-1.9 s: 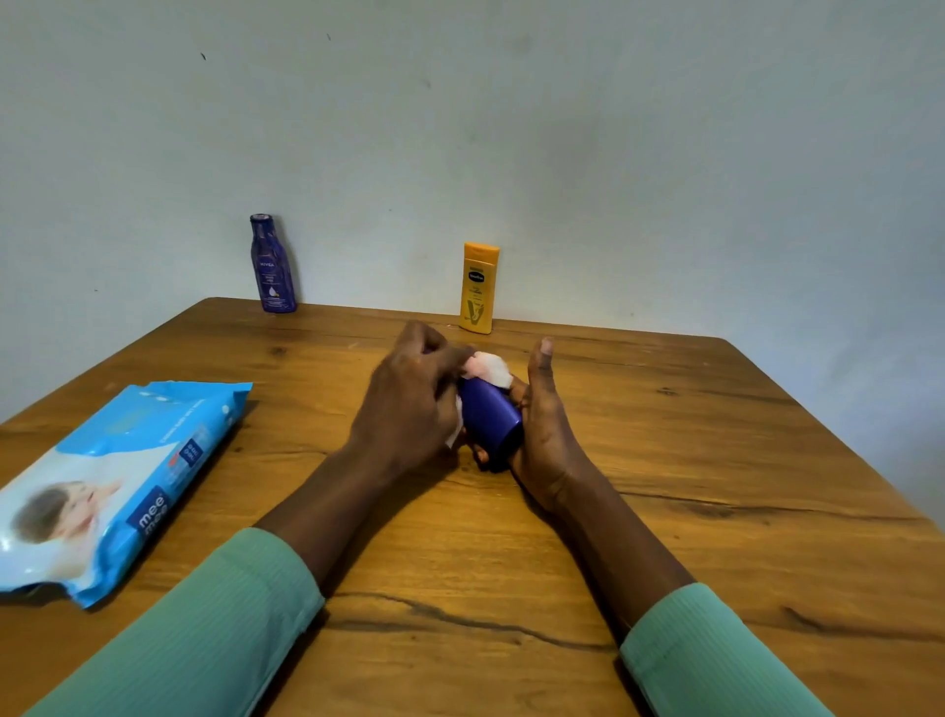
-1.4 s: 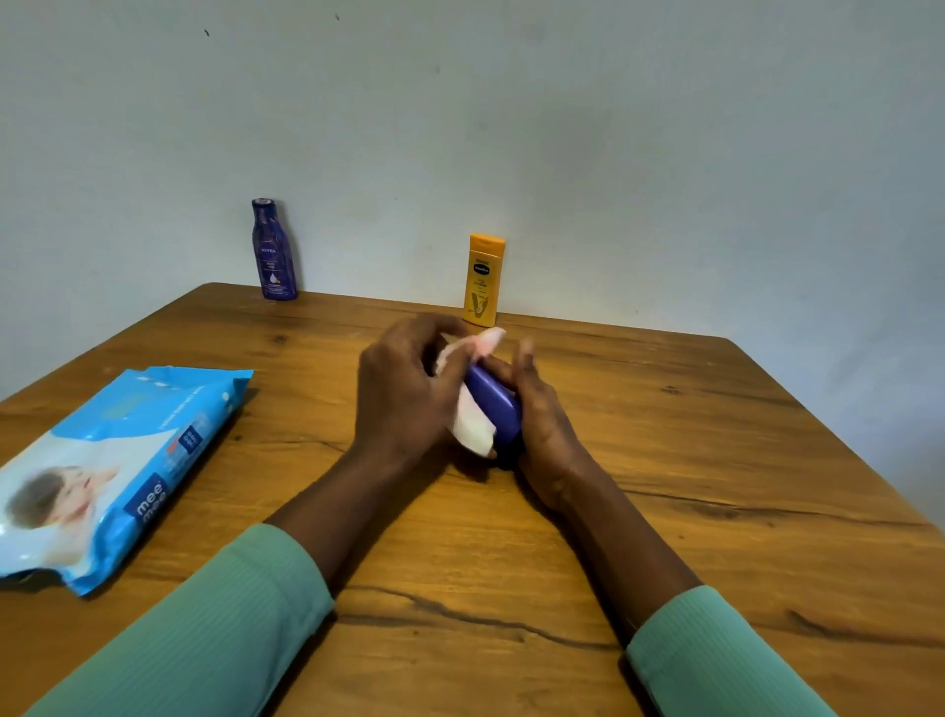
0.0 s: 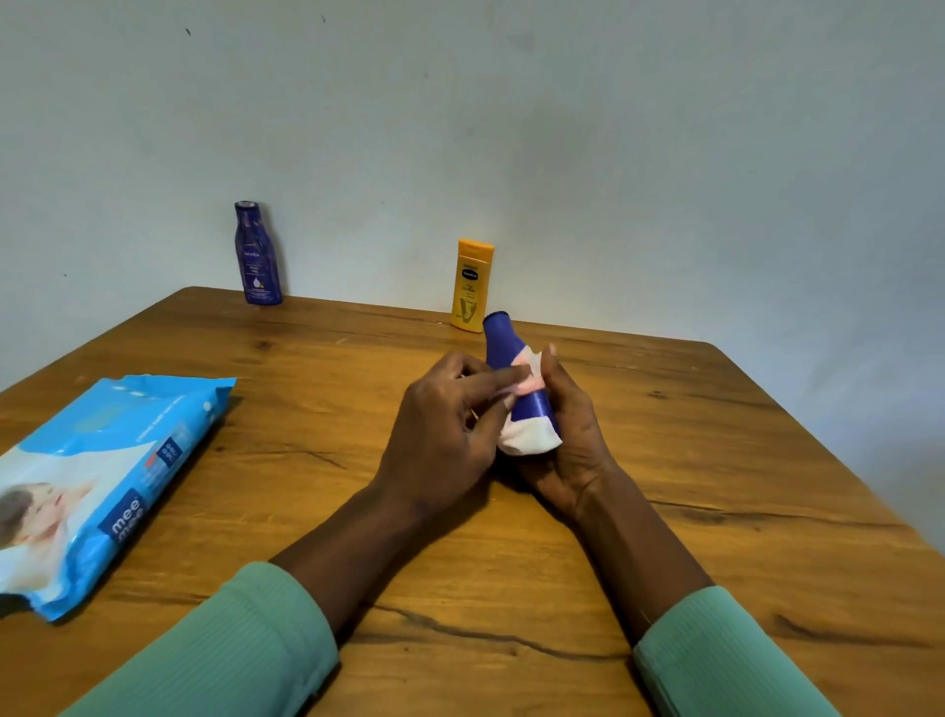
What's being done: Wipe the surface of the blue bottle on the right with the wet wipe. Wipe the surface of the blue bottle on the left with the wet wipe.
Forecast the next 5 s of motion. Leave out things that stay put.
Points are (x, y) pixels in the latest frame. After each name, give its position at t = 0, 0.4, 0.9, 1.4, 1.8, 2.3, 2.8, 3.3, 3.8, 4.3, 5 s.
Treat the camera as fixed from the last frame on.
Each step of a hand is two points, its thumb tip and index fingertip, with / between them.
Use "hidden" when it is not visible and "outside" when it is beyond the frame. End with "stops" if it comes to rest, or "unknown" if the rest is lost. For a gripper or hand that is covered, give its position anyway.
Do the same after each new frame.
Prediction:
plain dark blue bottle: (517, 380) (499, 384) (516, 369) (515, 378) (516, 374) (519, 369) (535, 380) (557, 367) (667, 304) (656, 307) (656, 307)
white and pink wet wipe: (526, 407) (482, 399) (471, 384) (464, 384) (463, 383) (457, 397) (479, 397) (521, 439) (523, 426) (521, 427) (377, 395)
left hand: (502, 394)/(510, 350) (462, 386)/(469, 370) (457, 365)/(451, 338) (451, 364)/(449, 335) (455, 368)/(454, 356) (443, 370)/(439, 358) (469, 372)/(464, 357) (528, 416)/(529, 399) (522, 411)/(525, 390) (520, 410)/(525, 389) (345, 365)/(348, 364)
right hand: (528, 348)/(479, 368) (514, 371)/(498, 368) (524, 380)/(531, 374) (526, 383)/(522, 374) (528, 382)/(524, 372) (528, 376)/(541, 360) (543, 376)/(548, 368) (571, 370)/(573, 360) (674, 308)/(692, 286) (657, 316)/(676, 304) (468, 359)/(460, 345)

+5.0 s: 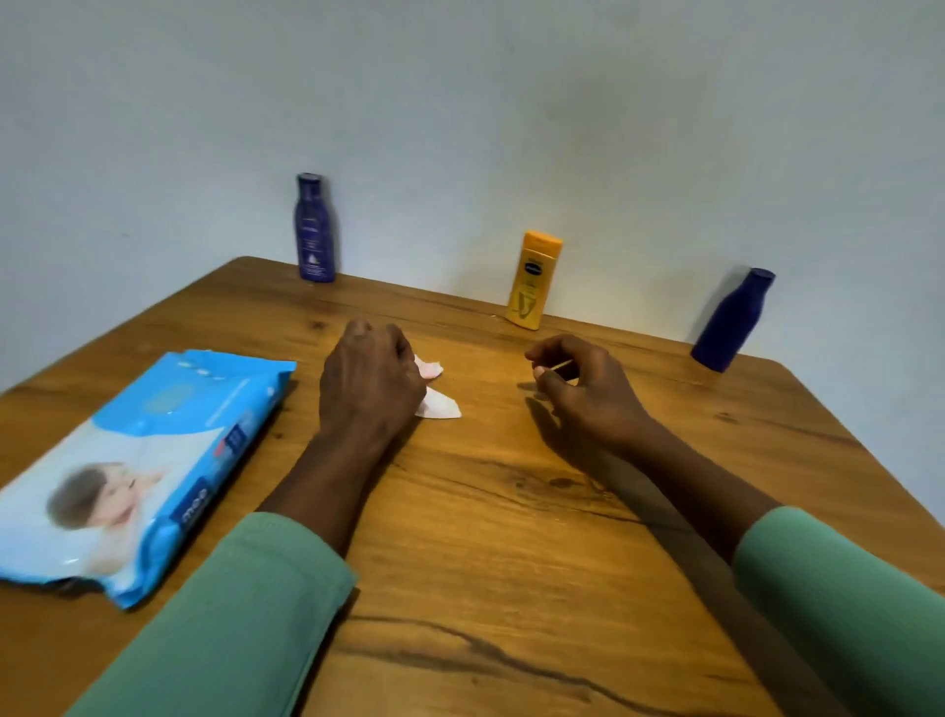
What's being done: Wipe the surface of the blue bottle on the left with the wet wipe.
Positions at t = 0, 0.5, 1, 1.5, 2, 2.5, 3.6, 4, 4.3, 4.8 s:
blue Nivea lotion bottle: (313, 231) (313, 231) (331, 222) (536, 343) (580, 368) (588, 374) (577, 368) (558, 358) (549, 357) (533, 372)
white and pink wet wipe: (433, 392) (429, 383) (391, 357) (435, 349) (513, 393) (526, 395) (522, 394) (526, 404) (524, 378) (496, 343)
left hand: (404, 358)/(405, 356) (399, 347)/(393, 341) (362, 332)/(368, 318) (419, 328)/(409, 298) (508, 363)/(502, 343) (520, 369)/(521, 345) (509, 381)/(511, 350) (519, 392)/(521, 366) (518, 377)/(522, 348) (482, 356)/(491, 321)
right hand: (531, 363)/(523, 347) (329, 272)/(361, 255) (331, 251)/(355, 242) (532, 360)/(529, 359) (542, 379)/(557, 364) (539, 378)/(555, 364) (530, 380)/(536, 360) (552, 367)/(537, 352) (542, 370)/(526, 352) (518, 403)/(526, 369)

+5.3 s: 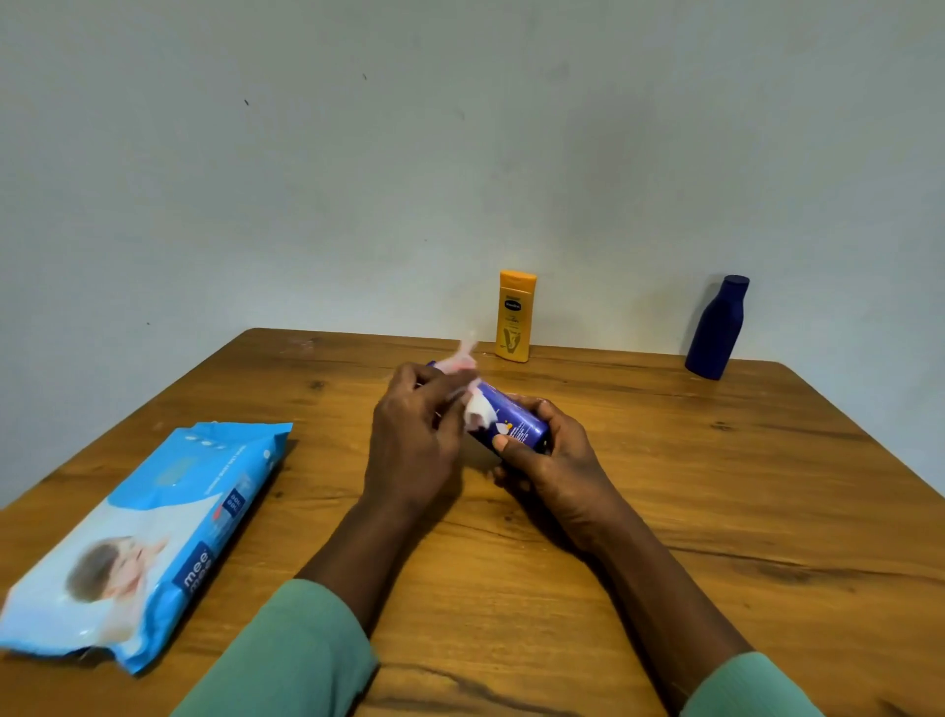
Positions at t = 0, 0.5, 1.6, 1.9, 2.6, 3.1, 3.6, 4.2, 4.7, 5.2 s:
blue Nivea lotion bottle: (499, 414) (475, 424) (489, 407) (505, 389) (502, 400) (517, 377) (495, 391) (491, 394) (529, 379) (521, 375)
white and pink wet wipe: (467, 384) (512, 416) (429, 380) (488, 401) (479, 397) (528, 428) (496, 399) (495, 413) (537, 419) (553, 400)
left hand: (463, 399)/(471, 361) (486, 410)/(493, 388) (425, 373)/(409, 356) (477, 390)/(477, 394) (469, 380)/(474, 401) (525, 414)/(523, 438) (483, 389)/(486, 412) (479, 383)/(483, 402) (527, 420)/(518, 396) (552, 429)/(555, 380)
right hand: (494, 441)/(499, 401) (482, 450)/(490, 416) (502, 423)/(511, 417) (506, 419)/(509, 391) (517, 409)/(507, 373) (535, 397)/(540, 358) (514, 400)/(509, 374) (505, 402)/(503, 380) (579, 373)/(507, 391) (568, 377)/(507, 387)

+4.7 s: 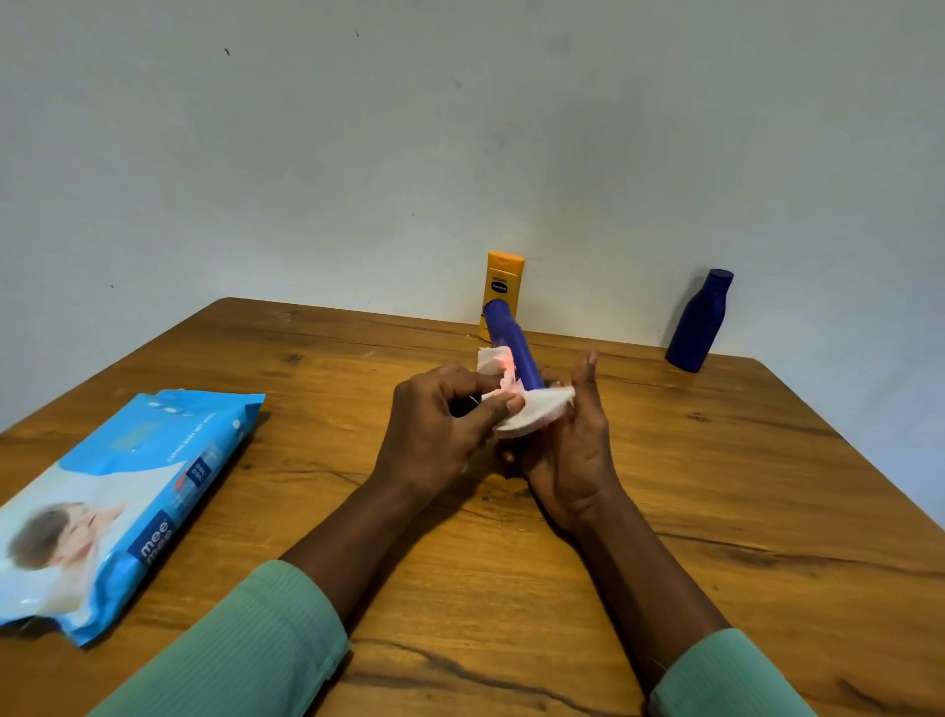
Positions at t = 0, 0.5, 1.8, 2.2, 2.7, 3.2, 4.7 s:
blue Nivea lotion bottle: (514, 358) (506, 354) (472, 384) (455, 403) (515, 366) (485, 373) (530, 375)
white and pink wet wipe: (520, 399) (537, 380) (467, 375) (420, 343) (526, 417) (485, 385) (507, 399)
left hand: (510, 399)/(502, 375) (535, 409)/(541, 360) (451, 355)/(465, 392) (390, 326)/(415, 353) (511, 385)/(489, 444) (471, 354)/(472, 415) (490, 359)/(507, 404)
right hand: (565, 354)/(492, 370) (553, 358)/(492, 365) (507, 369)/(467, 400) (486, 377)/(446, 413) (546, 369)/(501, 398) (495, 376)/(474, 389) (525, 372)/(487, 398)

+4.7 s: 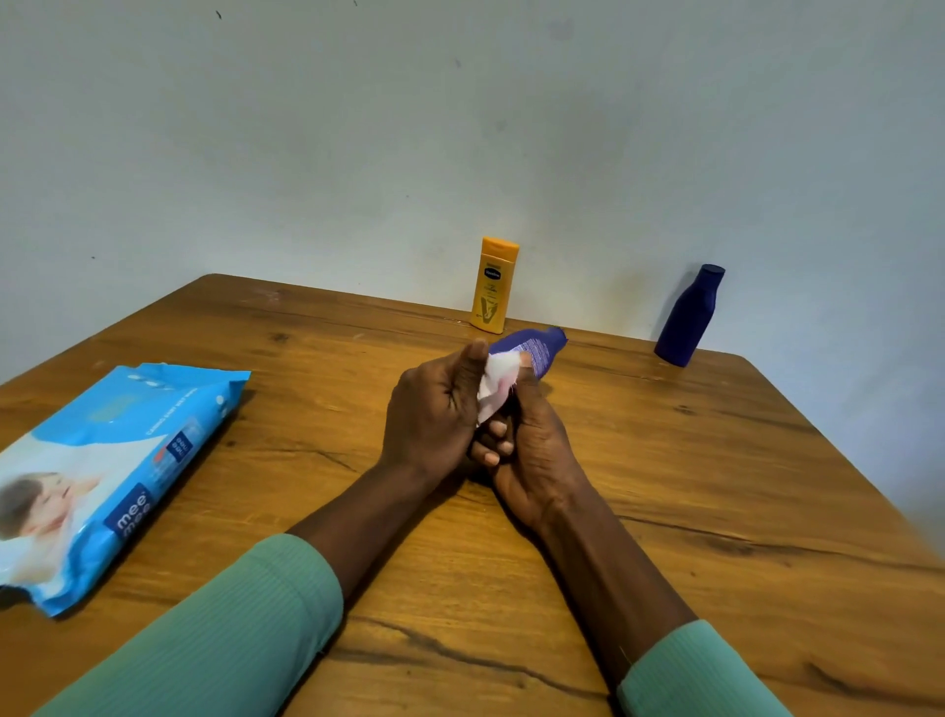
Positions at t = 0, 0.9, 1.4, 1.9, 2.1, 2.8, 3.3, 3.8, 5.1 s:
blue Nivea lotion bottle: (520, 361) (548, 367) (543, 372) (523, 375) (534, 371) (510, 374) (487, 385) (427, 367) (461, 392)
white and pink wet wipe: (496, 383) (484, 377) (519, 403) (448, 365) (500, 398) (474, 356) (463, 339) (391, 326) (406, 336)
left hand: (481, 341)/(496, 389) (482, 356)/(509, 367) (525, 375)/(511, 397) (438, 335)/(475, 387) (494, 358)/(507, 399) (456, 345)/(480, 347) (457, 342)/(474, 331) (386, 311)/(429, 337) (397, 315)/(442, 343)
right hand: (516, 358)/(477, 382) (502, 366)/(491, 359) (511, 371)/(497, 365) (476, 377)/(470, 378) (503, 368)/(483, 368) (489, 389)/(496, 371) (488, 405)/(481, 349) (445, 382)/(441, 378) (473, 375)/(423, 412)

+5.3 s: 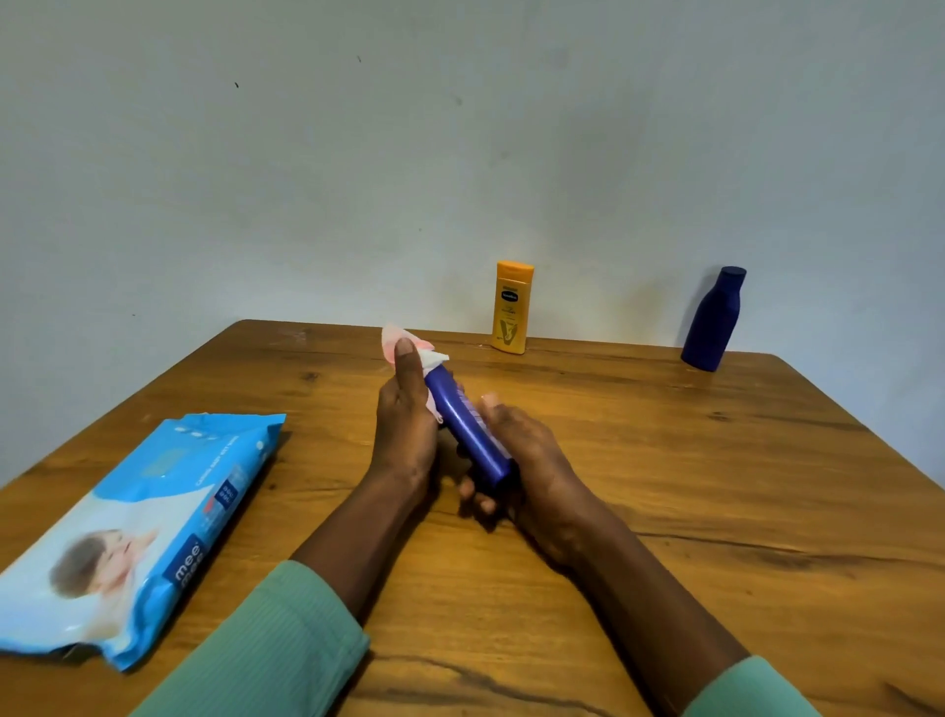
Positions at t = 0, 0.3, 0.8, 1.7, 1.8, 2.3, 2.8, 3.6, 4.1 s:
blue Nivea lotion bottle: (467, 421) (479, 424) (507, 406) (532, 393) (542, 387) (557, 414) (558, 406) (517, 402) (521, 402)
white and pink wet wipe: (413, 358) (438, 359) (467, 367) (510, 401) (531, 418) (512, 405) (529, 436) (457, 400) (495, 429)
left hand: (406, 345)/(443, 363) (428, 352)/(457, 356) (473, 370)/(500, 390) (510, 407)/(508, 371) (540, 435)/(541, 400) (517, 418)/(512, 391) (528, 423)/(519, 417) (449, 362)/(443, 356) (489, 383)/(498, 354)
right hand: (465, 411)/(457, 409) (486, 403)/(462, 442) (520, 388)/(476, 426) (533, 386)/(518, 384) (545, 387)/(536, 389) (536, 395)/(592, 395) (534, 393)/(593, 389) (485, 443)/(539, 344) (498, 435)/(513, 378)

